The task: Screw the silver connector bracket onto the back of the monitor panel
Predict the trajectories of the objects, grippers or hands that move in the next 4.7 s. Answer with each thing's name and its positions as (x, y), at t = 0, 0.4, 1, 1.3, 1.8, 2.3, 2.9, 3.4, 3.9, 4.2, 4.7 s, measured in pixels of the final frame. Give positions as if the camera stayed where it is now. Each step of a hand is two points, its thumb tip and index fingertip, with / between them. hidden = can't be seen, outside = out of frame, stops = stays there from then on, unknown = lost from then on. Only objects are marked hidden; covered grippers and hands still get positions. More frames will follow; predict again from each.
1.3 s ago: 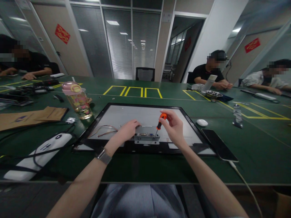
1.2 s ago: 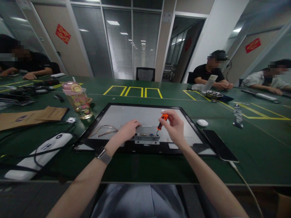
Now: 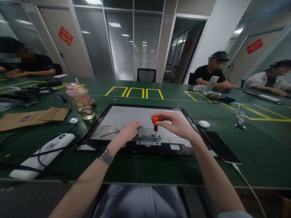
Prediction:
orange and black screwdriver: (156, 125) (159, 119) (150, 124) (150, 125) (148, 125) stops
right hand: (156, 123)/(150, 118) (161, 118)/(158, 108) (152, 123)/(153, 114) (151, 124)/(151, 115) (152, 124)/(146, 116) (149, 125)/(147, 117) (154, 120)/(149, 117) (154, 121)/(146, 116) (152, 123)/(148, 113) (150, 124)/(146, 118) (150, 128)/(147, 119)

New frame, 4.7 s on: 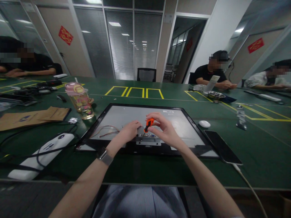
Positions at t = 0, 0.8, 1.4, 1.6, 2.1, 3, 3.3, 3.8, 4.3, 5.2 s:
orange and black screwdriver: (148, 127) (154, 120) (167, 119) (166, 119) (164, 121) (165, 120) (164, 120) (164, 120) stops
left hand: (136, 129)/(142, 128) (138, 125)/(142, 124) (139, 141)/(142, 141) (138, 139)/(142, 141) (141, 137)/(142, 140) (141, 138)/(143, 142) (140, 138)/(140, 142) stops
right hand: (150, 128)/(146, 119) (157, 119)/(158, 107) (171, 112)/(172, 109) (170, 112)/(171, 109) (169, 114)/(170, 108) (169, 113)/(170, 109) (169, 114)/(170, 108) (168, 115)/(170, 107) (166, 116)/(168, 108) (166, 117)/(168, 108)

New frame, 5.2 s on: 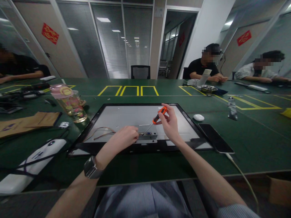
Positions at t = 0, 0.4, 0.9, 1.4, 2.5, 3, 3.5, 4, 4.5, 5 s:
orange and black screwdriver: (156, 119) (157, 118) (153, 121) (147, 122) (149, 122) (154, 121) stops
left hand: (136, 137)/(135, 142) (135, 137)/(134, 142) (133, 136)/(134, 141) (133, 125)/(135, 127) (134, 134)/(137, 137) (136, 138)/(139, 141) (134, 137)/(135, 138) (137, 138)/(138, 139) stops
right hand: (160, 114)/(161, 105) (159, 114)/(161, 105) (156, 118)/(158, 107) (147, 121)/(148, 110) (149, 120)/(150, 110) (156, 117)/(158, 108) stops

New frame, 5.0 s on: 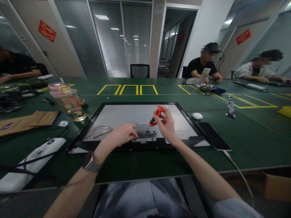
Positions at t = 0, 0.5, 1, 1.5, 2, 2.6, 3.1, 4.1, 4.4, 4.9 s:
orange and black screwdriver: (154, 120) (154, 120) (153, 119) (145, 120) (145, 121) (145, 121) (144, 122) stops
left hand: (135, 137)/(137, 139) (135, 136)/(136, 139) (134, 132)/(135, 134) (131, 122)/(135, 124) stops
right hand: (155, 116)/(157, 107) (155, 117)/(157, 107) (155, 116)/(158, 105) (146, 117)/(148, 108) (144, 119)/(145, 110) (144, 119)/(146, 109) (143, 120)/(145, 110) (142, 121)/(143, 112) (148, 118)/(143, 111) (148, 121)/(142, 112)

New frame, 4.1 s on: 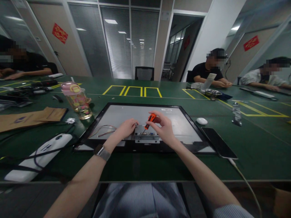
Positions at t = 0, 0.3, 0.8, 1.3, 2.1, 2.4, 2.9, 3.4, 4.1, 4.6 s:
right hand: (147, 122)/(148, 113) (154, 120)/(149, 112) (154, 123)/(149, 114) (152, 123)/(149, 113) (154, 120)/(151, 116) (156, 117)/(152, 111) (154, 119)/(153, 114) (154, 120)/(152, 115) (150, 124)/(151, 115) (155, 119)/(152, 111)

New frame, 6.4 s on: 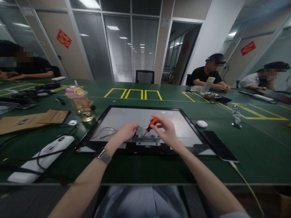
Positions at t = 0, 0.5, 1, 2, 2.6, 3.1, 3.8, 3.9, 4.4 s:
right hand: (153, 126)/(151, 116) (155, 124)/(151, 117) (154, 123)/(154, 120) (157, 120)/(154, 115) (154, 124)/(153, 115) (154, 125)/(151, 117) (157, 124)/(152, 114) stops

